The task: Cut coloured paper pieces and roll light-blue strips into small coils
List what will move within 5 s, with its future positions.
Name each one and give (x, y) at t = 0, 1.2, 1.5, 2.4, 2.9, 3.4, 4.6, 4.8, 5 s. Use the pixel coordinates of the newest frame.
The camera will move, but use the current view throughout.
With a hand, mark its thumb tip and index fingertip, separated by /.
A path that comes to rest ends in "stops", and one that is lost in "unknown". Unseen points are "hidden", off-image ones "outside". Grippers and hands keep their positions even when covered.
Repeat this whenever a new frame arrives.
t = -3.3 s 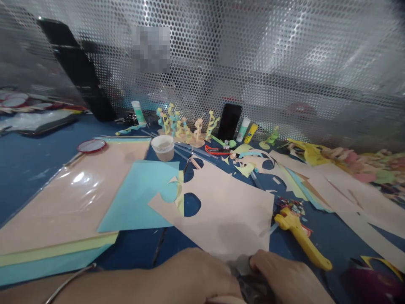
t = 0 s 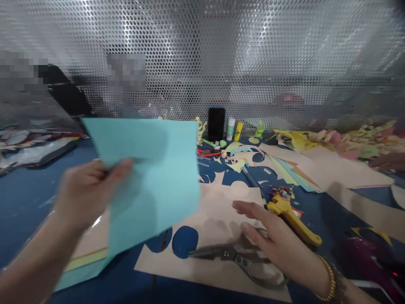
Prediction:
large metal scissors: (229, 255) (228, 251) (231, 260) (246, 269) stops
light-blue paper sheet: (151, 179) (206, 174) (207, 174) (216, 202) (215, 206) stops
left hand: (146, 167)/(146, 176) (188, 176)/(189, 176) (187, 176)/(187, 177) (189, 222)/(183, 194) (192, 236)/(198, 226) (190, 236)/(195, 221) (188, 227)/(194, 229) (190, 226)/(194, 230) (193, 227)/(195, 233)
right hand: (243, 222)/(233, 205) (250, 241)/(254, 237) (260, 276)/(258, 276) (257, 235)/(249, 236) (259, 237)/(251, 239) (255, 231)/(254, 239) (242, 241)/(228, 234) (241, 239)/(224, 228) (236, 244)/(224, 233)

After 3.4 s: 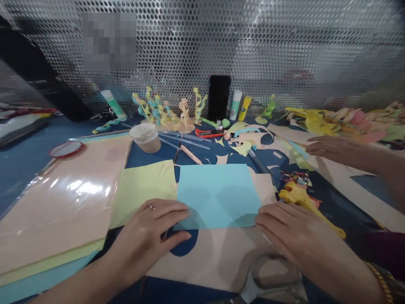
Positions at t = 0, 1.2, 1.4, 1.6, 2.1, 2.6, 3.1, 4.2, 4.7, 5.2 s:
left hand: (186, 231)/(192, 214) (184, 222)/(191, 224) (186, 221)/(191, 226) (190, 223)/(193, 229) (205, 233)/(210, 225) (202, 231)/(205, 218) (193, 223)/(193, 225) (181, 207)/(174, 219) (178, 214)/(167, 224) (180, 211)/(165, 222)
right hand: (266, 226)/(263, 233) (249, 236)/(232, 227) (248, 234)/(228, 221) (242, 240)/(228, 227) (247, 234)/(231, 226) (250, 237)/(235, 226) (254, 231)/(247, 237) (257, 226)/(258, 230) (257, 223)/(254, 227) (265, 226)/(239, 222)

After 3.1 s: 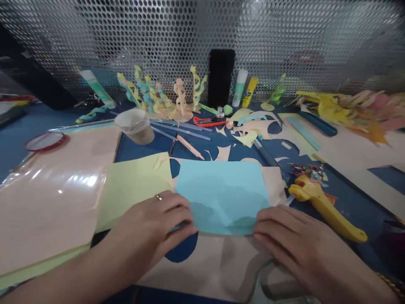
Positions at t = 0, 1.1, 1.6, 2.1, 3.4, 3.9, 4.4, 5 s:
left hand: (192, 225)/(193, 227) (177, 208)/(169, 220) (174, 215)/(162, 227) (177, 212)/(160, 225) (211, 289)/(228, 242) (214, 286)/(226, 243) (212, 284)/(225, 241) (216, 279)/(222, 241)
right hand: (263, 235)/(254, 240) (266, 228)/(266, 231) (265, 224)/(261, 227) (276, 228)/(245, 223) (265, 234)/(244, 223) (266, 227)/(250, 229) (269, 229)/(248, 230) (251, 268)/(231, 239)

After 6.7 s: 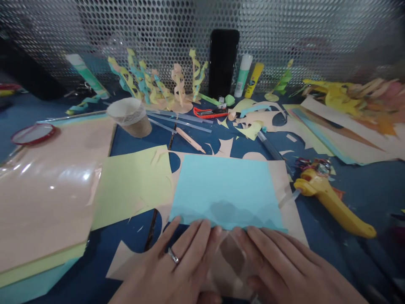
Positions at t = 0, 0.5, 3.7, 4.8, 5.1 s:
large metal scissors: hidden hidden outside (281, 112) (313, 76)
light-blue paper sheet: (226, 192) (225, 192) (151, 194) (188, 123) (196, 127)
left hand: (217, 286)/(219, 235) (221, 281)/(222, 233) (154, 236)/(150, 206) (215, 182)/(215, 184) (214, 177)/(213, 199)
right hand: (260, 270)/(237, 237) (253, 274)/(233, 236) outside (240, 123)/(244, 130) (271, 63)/(257, 70)

